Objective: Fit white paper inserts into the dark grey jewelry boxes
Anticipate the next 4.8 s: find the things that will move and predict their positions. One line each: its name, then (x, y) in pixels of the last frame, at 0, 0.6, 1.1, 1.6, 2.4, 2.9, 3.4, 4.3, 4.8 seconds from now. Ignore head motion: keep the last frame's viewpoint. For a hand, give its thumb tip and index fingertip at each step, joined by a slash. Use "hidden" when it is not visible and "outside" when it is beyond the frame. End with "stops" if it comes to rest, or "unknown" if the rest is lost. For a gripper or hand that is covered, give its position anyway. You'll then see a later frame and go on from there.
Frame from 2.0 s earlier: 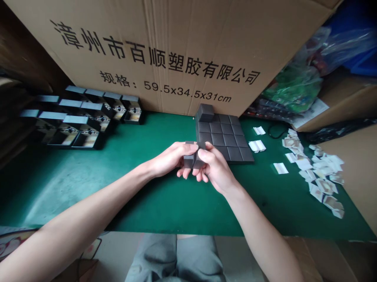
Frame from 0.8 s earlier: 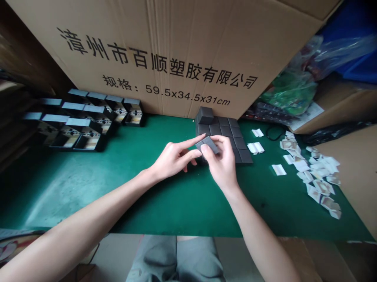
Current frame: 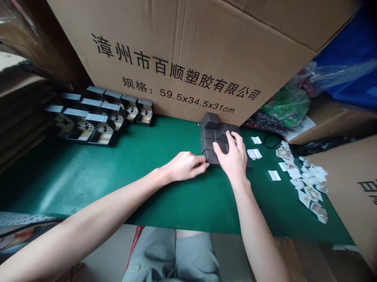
closed dark grey jewelry box: (222, 143) (222, 133) (223, 124) stops
open dark grey jewelry box: (145, 112) (145, 112) (145, 112) (145, 112) (145, 112) (147, 116) (178, 108) (185, 133) (187, 133)
left hand: (208, 166)/(197, 171) (207, 167)/(197, 171) (206, 167)/(197, 172) (202, 161)/(201, 160) (187, 134)/(177, 148) (188, 137)/(177, 148) (191, 138)/(185, 150) (183, 120)/(192, 132) (186, 120)/(193, 132)
right hand: (217, 143)/(226, 132) (206, 138)/(224, 121) (208, 136)/(224, 119) (161, 125)/(163, 108) (148, 129)/(143, 128) (148, 129)/(144, 130) (178, 126)/(167, 126) (203, 149)/(194, 143) (260, 141)/(255, 140)

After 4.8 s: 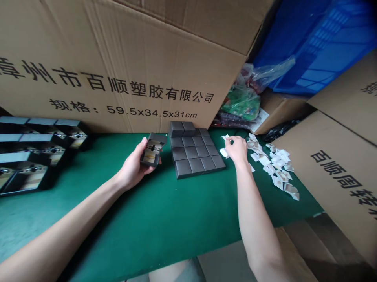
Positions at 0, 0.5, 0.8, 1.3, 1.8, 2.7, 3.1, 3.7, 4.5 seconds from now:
open dark grey jewelry box: (153, 150) (153, 152) (153, 152) (154, 151) (154, 151) (156, 152) (159, 154) (165, 157) (163, 163)
white paper insert: (226, 138) (226, 138) (222, 137) (221, 137) (223, 132) (176, 151) (167, 155) (166, 160) (165, 167)
left hand: (146, 137)/(158, 148) (148, 137)/(159, 149) (149, 137)/(160, 149) (149, 138)/(160, 149) (149, 137)/(159, 147) (146, 138)/(165, 155) (155, 143)/(169, 162) (172, 162)/(173, 164) (169, 174)/(171, 164)
right hand: (229, 141)/(225, 140) (221, 138)/(218, 144) (221, 140)/(220, 140) (222, 138)/(219, 140) (221, 136)/(219, 136) (180, 160)/(179, 157) (177, 167)/(167, 160) (174, 168)/(164, 167) (177, 165)/(171, 164)

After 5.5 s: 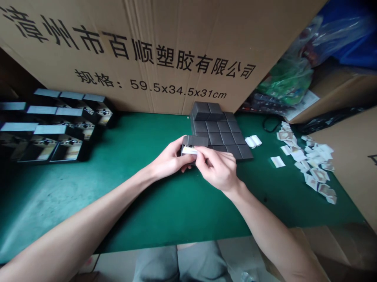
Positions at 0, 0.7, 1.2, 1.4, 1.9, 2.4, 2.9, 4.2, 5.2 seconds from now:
right hand: (200, 151)/(195, 151) (202, 150)/(199, 154) (200, 152)/(197, 152) (200, 151)/(199, 152) (201, 151)/(201, 152) (199, 151)/(199, 153) (197, 153)/(195, 152) (197, 157)/(188, 148) (204, 157)/(189, 146)

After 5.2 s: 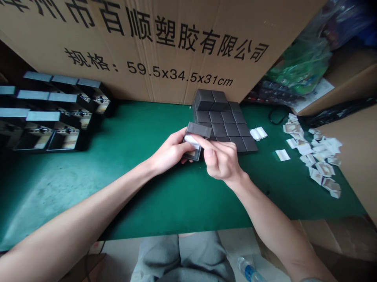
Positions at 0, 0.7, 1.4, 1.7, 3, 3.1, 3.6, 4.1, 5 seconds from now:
right hand: (207, 148)/(191, 137) (203, 149)/(189, 140) (203, 147)/(191, 138) (203, 146)/(190, 137) (202, 146)/(190, 137) (202, 146)/(190, 137) (200, 145)/(191, 136) (198, 146)/(191, 134) (193, 147)/(194, 132)

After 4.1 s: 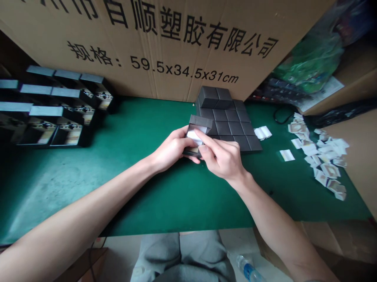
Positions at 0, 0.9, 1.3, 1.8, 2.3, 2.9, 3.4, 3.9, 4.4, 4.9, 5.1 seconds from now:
open dark grey jewelry box: (197, 136) (198, 135) (199, 138) (206, 149) (208, 149) (204, 154) (205, 153) (204, 155) (204, 154) (207, 141) (207, 140)
white paper insert: (195, 136) (195, 135) (197, 138) (200, 148) (201, 149) (198, 152) (200, 150) (198, 152) (199, 152) (204, 138) (204, 139)
left hand: (199, 145)/(200, 138) (198, 140)/(200, 138) (202, 145)/(203, 137) (202, 154)/(208, 137) (203, 156)/(209, 137) (200, 158)/(212, 145) (207, 158)/(213, 145) (209, 161)/(215, 148) (201, 160)/(218, 138) (199, 141)/(205, 129) (194, 142)/(203, 124)
right hand: (202, 144)/(194, 132) (197, 145)/(198, 130) (210, 144)/(211, 126) (206, 140)/(209, 128) (212, 142)/(216, 124) (209, 143)/(204, 131) (213, 143)/(208, 130) (209, 145)/(204, 132) (209, 144)/(204, 134) (218, 138)/(216, 118) (217, 137)/(211, 118)

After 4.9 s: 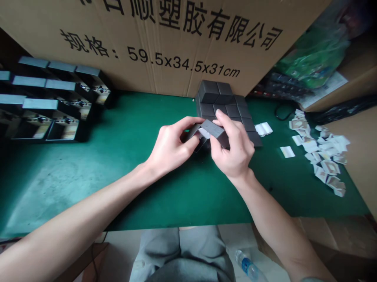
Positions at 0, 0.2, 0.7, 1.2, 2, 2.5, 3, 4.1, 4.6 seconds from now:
open dark grey jewelry box: (207, 136) (207, 135) (207, 137) (205, 135) (202, 134) (203, 128) (203, 127) (176, 110) (182, 111)
white paper insert: (204, 133) (204, 134) (204, 137) (203, 134) (201, 133) hidden hidden (176, 108) (181, 107)
left hand: (198, 136)/(205, 124) (194, 137)/(202, 119) (194, 138)/(203, 128) (195, 137)/(203, 125) (191, 137)/(203, 126) (191, 132)/(205, 118) (188, 135)/(208, 119) (185, 116)/(182, 109) (176, 91)/(190, 105)
right hand: (217, 132)/(216, 112) (217, 132)/(210, 111) (216, 132)/(208, 118) (215, 131)/(203, 117) (216, 135)/(202, 112) (216, 135)/(201, 115) (215, 134)/(199, 109) (256, 130)/(263, 126) (260, 131)/(264, 129)

